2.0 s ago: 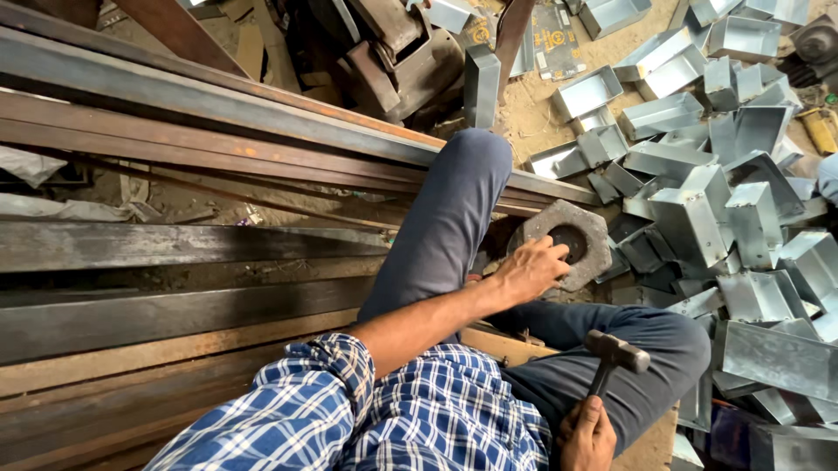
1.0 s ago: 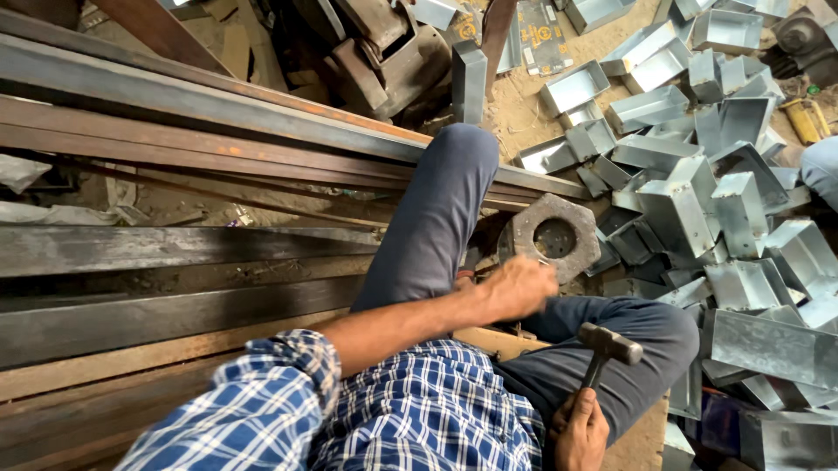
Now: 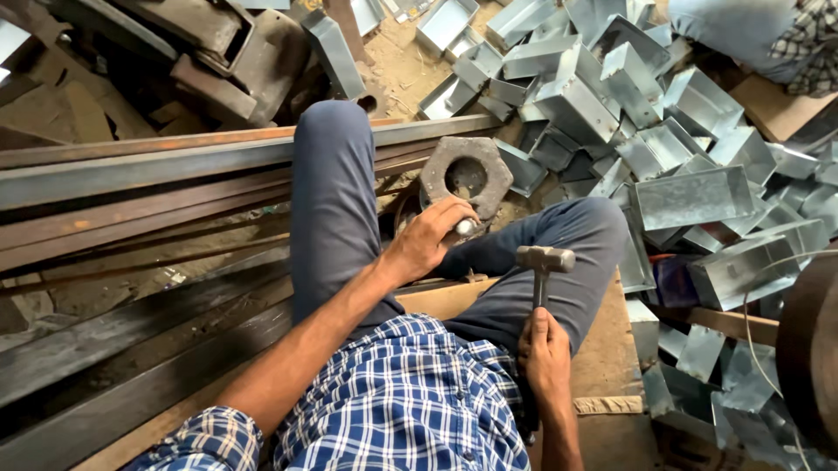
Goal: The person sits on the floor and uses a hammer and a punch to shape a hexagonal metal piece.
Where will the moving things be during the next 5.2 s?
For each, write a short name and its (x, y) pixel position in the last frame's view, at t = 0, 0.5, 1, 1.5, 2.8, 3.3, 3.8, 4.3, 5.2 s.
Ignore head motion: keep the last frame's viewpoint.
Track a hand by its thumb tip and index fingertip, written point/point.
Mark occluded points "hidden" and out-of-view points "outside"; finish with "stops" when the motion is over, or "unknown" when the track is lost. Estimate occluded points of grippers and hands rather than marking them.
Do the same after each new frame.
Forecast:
small sledge hammer: (541, 281) (545, 279) (542, 279) (537, 277) (504, 292) (510, 272) (514, 292) (515, 306) (535, 334)
steel punch: (463, 228) (475, 251) (478, 253) (481, 255) (476, 244) (475, 249) (475, 254) (475, 251) (480, 244)
left hand: (459, 236)/(474, 219) (460, 251)/(483, 239) (474, 252)/(495, 237) (470, 241)/(487, 233) (468, 242)/(484, 232) (470, 239)/(485, 226) (470, 253)/(489, 243) (469, 247)/(483, 233) (466, 242)/(484, 225)
right hand: (543, 311)/(528, 336) (546, 309)/(532, 334) (543, 309)/(530, 335) (534, 306)/(529, 318) (512, 307)/(526, 295) (515, 290)/(538, 290) (527, 310)/(551, 307) (517, 319)/(540, 311) (537, 313)/(561, 316)

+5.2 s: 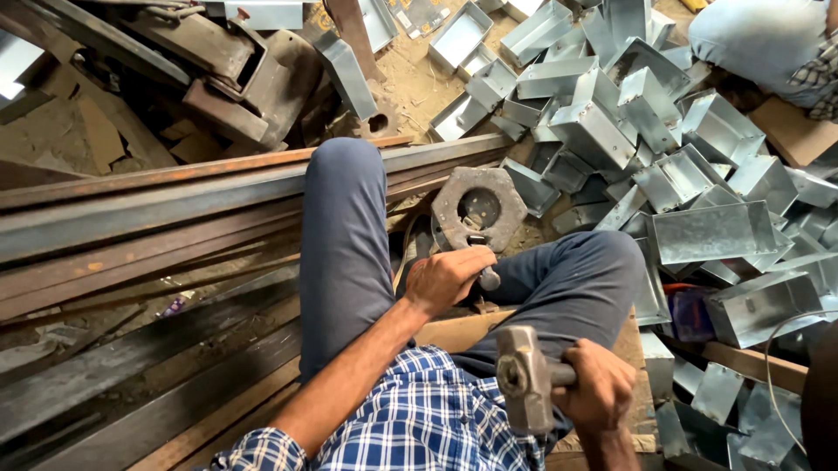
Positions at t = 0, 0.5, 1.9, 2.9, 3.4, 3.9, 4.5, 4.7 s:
small sledge hammer: (545, 377) (539, 378) (531, 346) (525, 340) (524, 337) (527, 339) (529, 338) (521, 336)
left hand: (473, 273)/(492, 257) (472, 272)/(491, 255) (466, 292)/(487, 273) (475, 265)/(477, 235) (474, 255)/(476, 230) (475, 241)/(469, 227) (474, 237)/(476, 219) (469, 240)/(481, 214)
right hand: (547, 355)/(571, 358) (534, 351)/(555, 350) (533, 371)/(542, 378) (529, 362)/(533, 370) stops

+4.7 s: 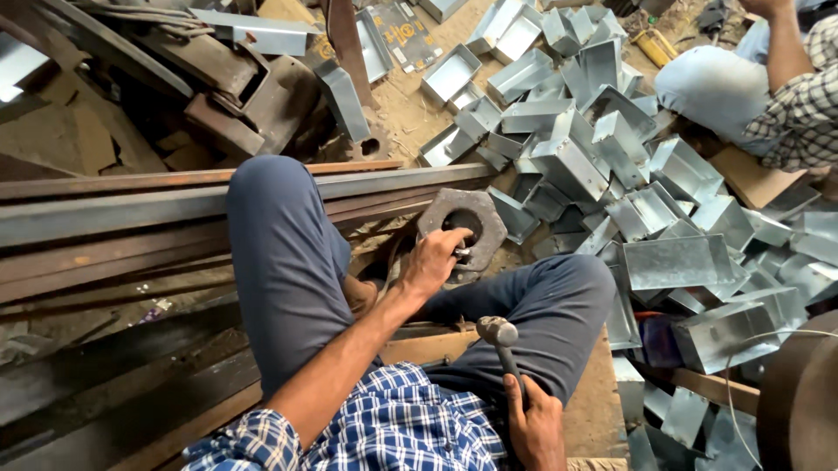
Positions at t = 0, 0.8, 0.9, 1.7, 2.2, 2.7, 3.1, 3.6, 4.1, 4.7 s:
small sledge hammer: (504, 353) (492, 276) (491, 278) (499, 261) (486, 262) (483, 264) (482, 266) (551, 272) (546, 339) (551, 342)
left hand: (458, 258)/(470, 234) (463, 258)/(461, 231) (464, 261)/(460, 231) (465, 258)/(456, 229) (463, 276)/(456, 220) (467, 280)/(431, 207) (455, 282)/(435, 211) (457, 279)/(436, 205) (475, 235)/(474, 233) (470, 250)/(466, 251)
right hand: (512, 376)/(515, 391) (491, 306)/(488, 324) (491, 305)/(486, 323) (490, 291)/(492, 307) (494, 276)/(490, 292) (488, 285)/(483, 306) (492, 273)/(491, 288) (555, 313)/(536, 337) (547, 372)/(526, 385) (549, 361)/(525, 374)

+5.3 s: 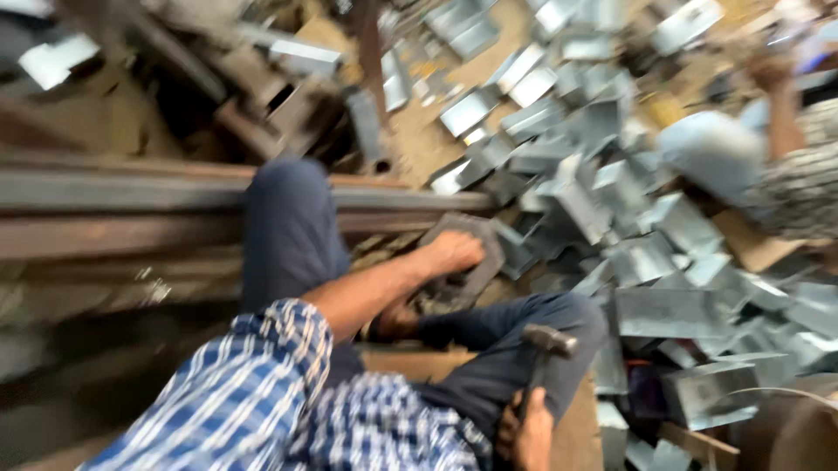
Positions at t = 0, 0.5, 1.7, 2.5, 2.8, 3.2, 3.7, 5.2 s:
small sledge hammer: (541, 362) (546, 354) (522, 270) (501, 182) (483, 188) (504, 182) (536, 143) (487, 222)
small shiny metal piece: hidden (448, 242) (479, 210) (471, 208) (468, 213) (473, 219) (469, 217) (475, 229)
left hand: (473, 259)/(470, 261) (456, 248)/(453, 227) (474, 239)/(477, 209) (466, 236)/(465, 206) (465, 237)/(467, 210) (463, 239)/(468, 212) (466, 244)/(469, 215) (460, 249)/(473, 224)
right hand: (540, 394)/(515, 408) (554, 380)/(529, 396) (518, 297)/(524, 306) (497, 209)/(505, 222) (486, 198)/(496, 213) (505, 203)/(508, 223) (527, 193)/(531, 204) (495, 229)/(501, 235)

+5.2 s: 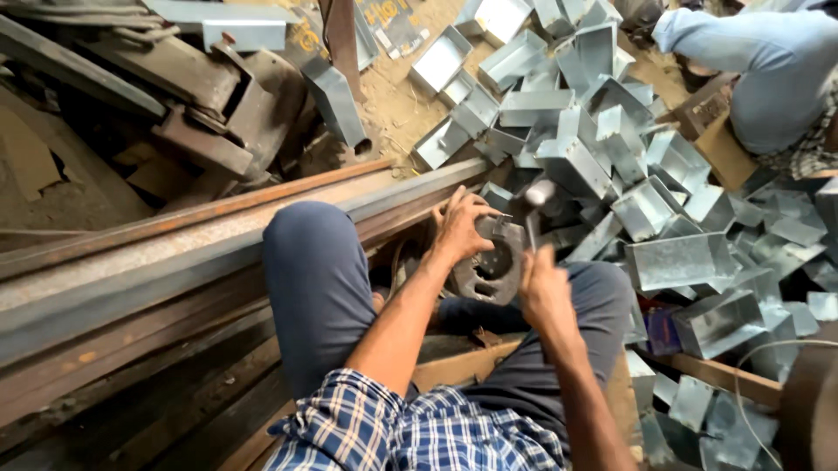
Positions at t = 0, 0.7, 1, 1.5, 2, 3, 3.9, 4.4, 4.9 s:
small sledge hammer: (532, 226) (610, 168) (530, 212) (549, 223) (547, 233) (593, 326) (599, 331) (598, 312) (599, 318)
small shiny metal piece: (500, 218) (501, 218) (501, 215) (503, 224) (503, 220) (537, 235) (516, 273) (485, 337) (479, 345)
left hand: (486, 243)/(497, 213) (486, 249)/(496, 220) (487, 253)/(496, 225) (491, 252)/(498, 221) (496, 247)/(499, 213) (463, 201)/(492, 204) (458, 218)/(489, 228) (475, 303)/(477, 290) (462, 299)/(470, 294)
right hand: (545, 236)/(550, 239) (602, 222)/(594, 231) (533, 240)/(536, 247) (563, 244)/(556, 258) (564, 247)/(563, 274) (594, 351)/(571, 354) (600, 353)/(576, 357) (602, 332)/(580, 338) (605, 337)/(582, 343)

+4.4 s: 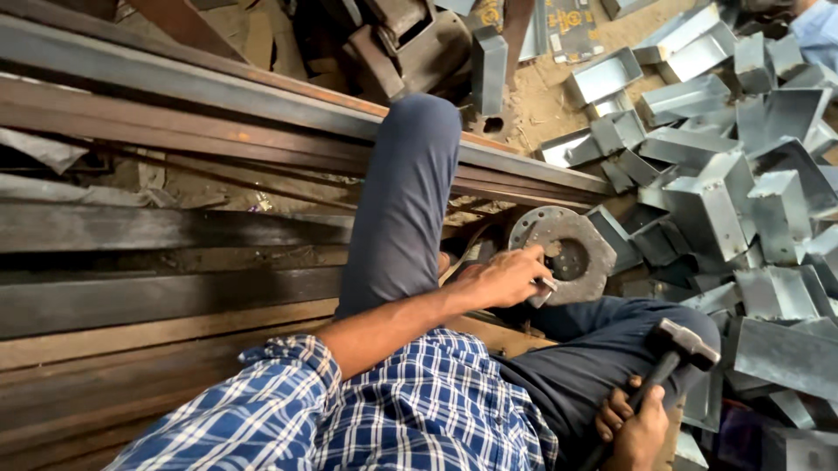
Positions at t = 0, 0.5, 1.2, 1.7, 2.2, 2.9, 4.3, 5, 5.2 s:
small sledge hammer: (665, 366) (664, 371) (661, 371) (659, 371) (655, 371) (660, 368) (661, 357) (697, 390) (692, 404)
steel punch: hidden hidden hidden hidden hidden hidden hidden (505, 304) (500, 324)
left hand: (542, 288)/(549, 279) (531, 280)/(542, 279) (555, 322)/(580, 305) (598, 229)/(589, 185) (566, 268)/(590, 248) (560, 233)/(579, 213) (526, 333)/(517, 320) (511, 324)/(501, 309) (482, 289)/(489, 288)
right hand: (660, 388)/(633, 383) (662, 392)/(633, 387) (659, 390)/(630, 386) (657, 391)/(625, 384) (652, 393)/(622, 389) (654, 389)/(625, 387) (652, 381)/(629, 381) (698, 411)/(664, 405) (689, 419)/(657, 413)

